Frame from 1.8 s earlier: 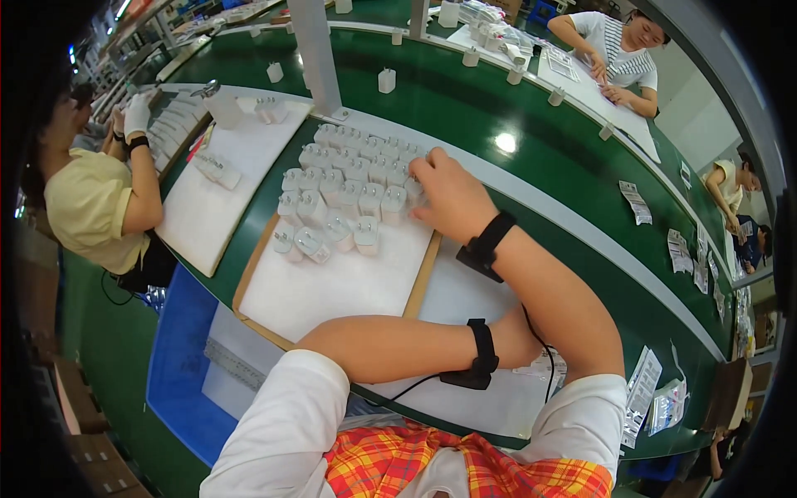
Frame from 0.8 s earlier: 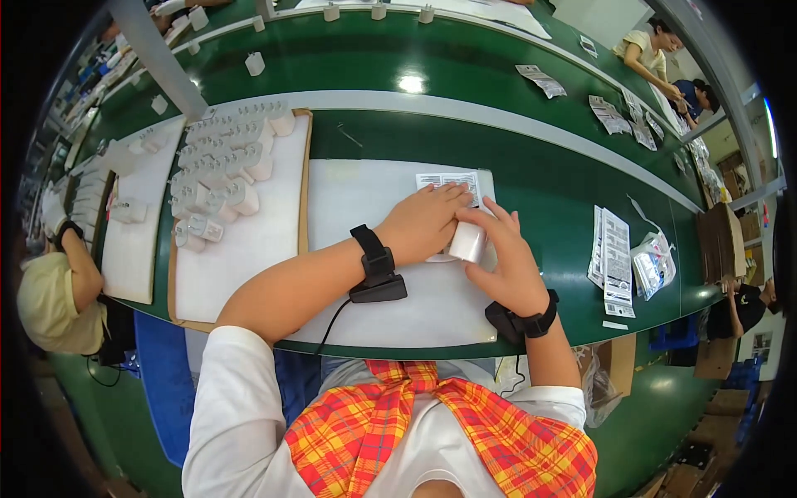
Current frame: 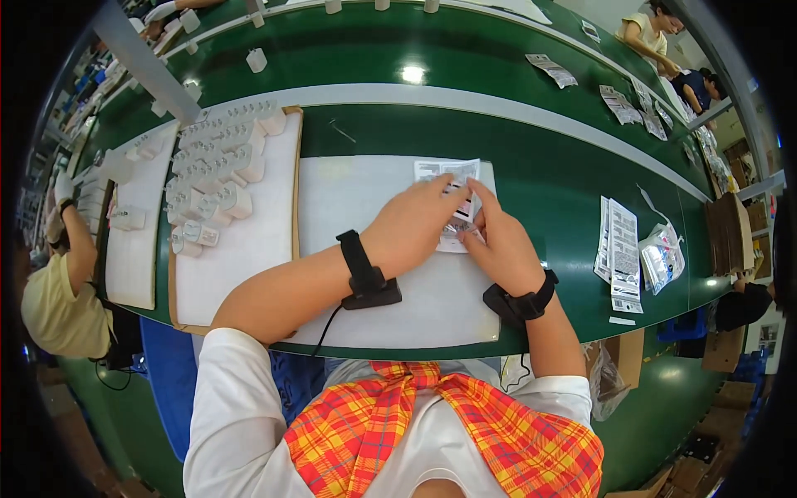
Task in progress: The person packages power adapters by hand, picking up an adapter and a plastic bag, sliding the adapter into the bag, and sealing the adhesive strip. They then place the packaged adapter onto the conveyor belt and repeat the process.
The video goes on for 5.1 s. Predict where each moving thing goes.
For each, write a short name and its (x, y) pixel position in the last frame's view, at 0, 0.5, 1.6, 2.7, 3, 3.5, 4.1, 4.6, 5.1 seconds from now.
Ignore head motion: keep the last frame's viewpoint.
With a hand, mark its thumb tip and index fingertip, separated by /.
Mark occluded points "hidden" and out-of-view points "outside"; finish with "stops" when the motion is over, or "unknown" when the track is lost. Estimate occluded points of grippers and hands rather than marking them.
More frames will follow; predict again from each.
printed plastic packaging bag: (452, 202) (452, 207) (486, 169) (473, 198) (472, 204) (468, 204) (519, 42) stops
printed plastic packaging bag: hidden hidden hidden hidden hidden (624, 250) (624, 250) (565, 211) (441, 205)
left hand: (437, 220)/(464, 188) (427, 200)/(452, 178) (445, 180)/(450, 178) (440, 227)/(455, 215) (447, 239)/(454, 219) (439, 240)/(434, 216) (440, 214)/(441, 199) (458, 208)/(467, 183) (449, 236)/(459, 198)
right hand: (466, 237)/(472, 180) (464, 237)/(460, 179) (497, 192)/(488, 188) (477, 252)/(473, 247) (626, 372)/(631, 362) (486, 208)/(490, 148) (611, 222)/(617, 198) (561, 238)/(559, 226) (507, 307)/(477, 291)

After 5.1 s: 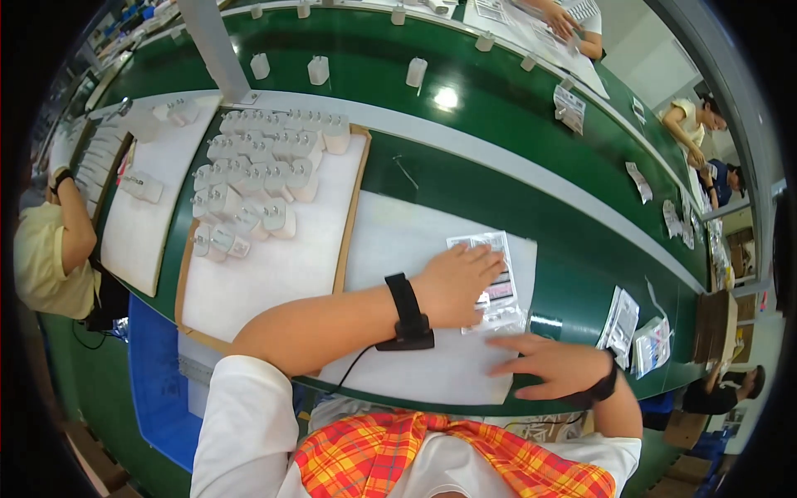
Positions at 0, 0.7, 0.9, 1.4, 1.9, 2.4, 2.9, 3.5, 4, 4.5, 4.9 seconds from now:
white power adapter: (416, 72) (507, 124) (530, 260) (513, 278) (496, 296) hidden hidden hidden hidden hidden hidden
printed plastic packaging bag: (489, 281) (498, 282) (493, 278) (496, 281) (519, 268) (513, 287) (514, 287) (510, 289) (517, 289) (514, 282) (594, 142)
left hand: (480, 302)/(498, 268) (479, 296)/(499, 267) (478, 287)/(498, 255) (480, 282)/(501, 245) (501, 252)/(500, 244) (471, 281)/(483, 275) (471, 291)/(487, 286) (468, 293)/(485, 283) (479, 297)/(502, 285) (479, 310)/(480, 281) (473, 286)/(475, 253)
right hand: (521, 381)/(498, 363) (501, 132)/(498, 105) (523, 282)/(539, 237) (496, 295)/(508, 271) (526, 272)/(518, 266) (524, 303)/(517, 289) (486, 316)/(487, 307) (613, 391)/(614, 389) (533, 315)/(557, 280) (530, 270)/(535, 230) (607, 222)/(621, 201)

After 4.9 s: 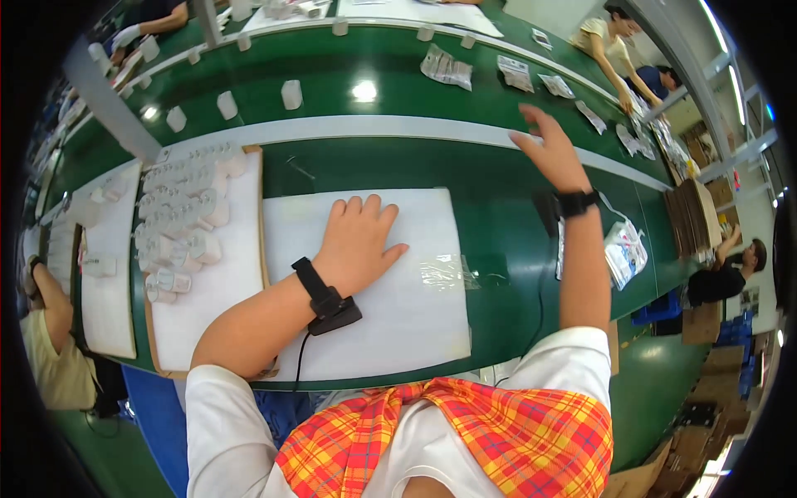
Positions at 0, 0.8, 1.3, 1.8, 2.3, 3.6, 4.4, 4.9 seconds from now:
white power adapter: (291, 95) (291, 95) (291, 95) (291, 95) (291, 95) (372, 108) (377, 173) (382, 225)
printed plastic packaging bag: (572, 236) (572, 236) (509, 109) (495, 101) (388, 210) (387, 215) (386, 206) (409, 189)
left hand: (397, 248)/(386, 216) (392, 217)/(403, 186) (402, 237)/(414, 208) (402, 229)/(409, 196) (381, 225)/(401, 199) (384, 233)/(398, 196) (386, 217)/(388, 177) (396, 192)/(391, 195)
right hand: (517, 141)/(527, 117) (466, 209)/(469, 202) (504, 118)/(515, 114) (496, 99)/(493, 103) (439, 239)/(427, 222) (389, 131)/(397, 102) (403, 228)/(413, 200) (440, 198)/(435, 190)

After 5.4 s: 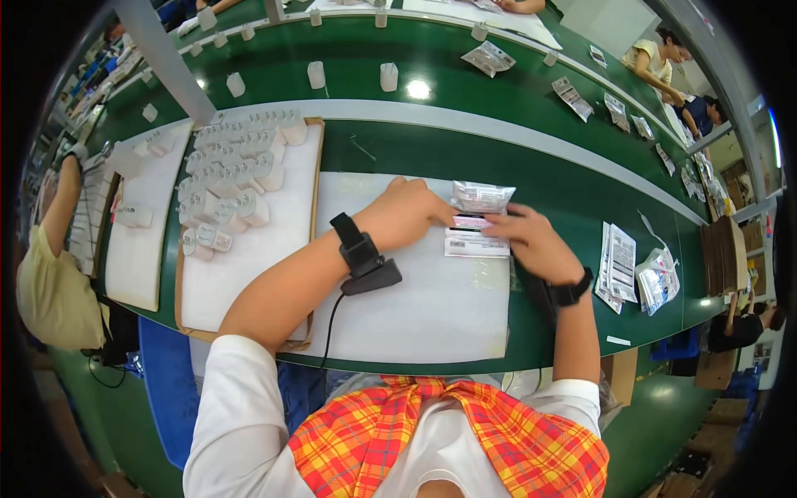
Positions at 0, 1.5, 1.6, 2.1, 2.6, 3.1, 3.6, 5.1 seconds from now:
printed plastic packaging bag: (479, 219) (484, 214) (478, 213) (532, 83) stops
white power adapter: (389, 77) (389, 77) (389, 77) (389, 77) (389, 77) (389, 77) (460, 86) hidden
printed plastic packaging bag: hidden (624, 261) (624, 261) (624, 261) (621, 266) (459, 219) (460, 217) (469, 217)
left hand: (444, 217)/(451, 214) (452, 252)/(453, 217) (452, 251)/(452, 214) (458, 219)/(462, 176) (443, 227)/(453, 194) (449, 238)/(458, 207) (447, 247)/(460, 214) (437, 200)/(452, 168)
right hand: (506, 231)/(496, 218) (499, 230)/(518, 189) (511, 220)/(524, 178) (547, 132)/(563, 105) (620, 282)/(623, 269) (469, 275)/(442, 252) (461, 84)/(479, 74) (469, 232)/(475, 214)

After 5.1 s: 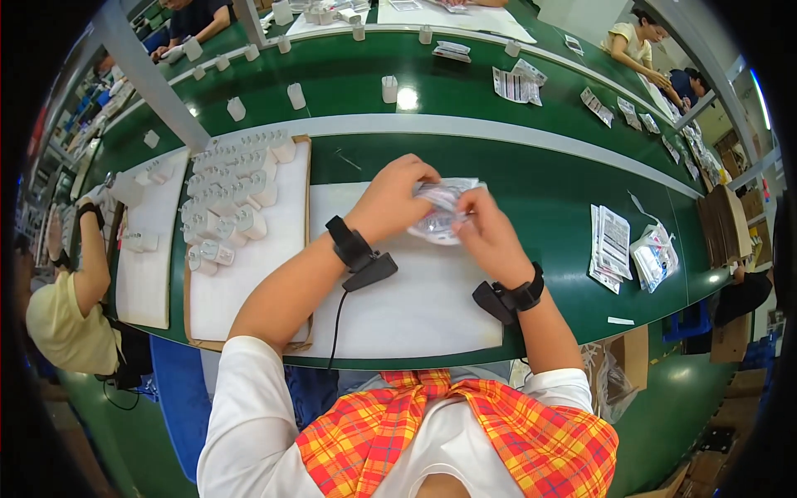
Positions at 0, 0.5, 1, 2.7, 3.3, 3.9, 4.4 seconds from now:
printed plastic packaging bag: (446, 209) (462, 183) (452, 212) (459, 211) (497, 149) hidden hidden
printed plastic packaging bag: (613, 243) (613, 243) (613, 243) (613, 243) (613, 243) (541, 209) (443, 222)
left hand: (423, 201)/(435, 169) (450, 185)/(453, 191) (425, 232)/(432, 229) (440, 245)/(442, 225) (443, 249)/(443, 211) (455, 225)/(460, 190) (432, 256)/(446, 212)
right hand: (455, 227)/(459, 209) (473, 205)/(470, 201) (483, 240)/(471, 229) (492, 240)/(500, 198) (515, 172)/(514, 130) (542, 238)/(534, 223) (499, 287)/(474, 274)

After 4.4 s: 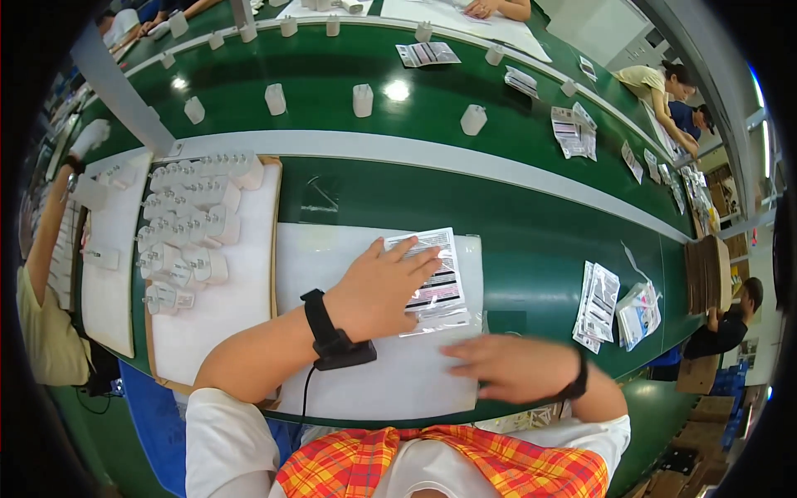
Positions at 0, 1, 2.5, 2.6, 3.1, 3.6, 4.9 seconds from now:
white power adapter: (473, 120) (437, 320) hidden hidden hidden hidden hidden
printed plastic packaging bag: (431, 280) (425, 263) (482, 235) (470, 255) (453, 271) (454, 274) (489, 229)
left hand: (414, 309)/(435, 261) (434, 282)/(441, 240) (442, 239)/(442, 236) (433, 255)/(436, 248) (423, 288)/(440, 284) (422, 288)/(442, 284) (431, 310)/(437, 270)
right hand: (482, 353)/(457, 338) (451, 321)/(463, 281) (488, 252)/(478, 243) (485, 270)/(478, 255) (438, 314)/(435, 302) (445, 310)/(442, 308) (507, 231)/(509, 183)

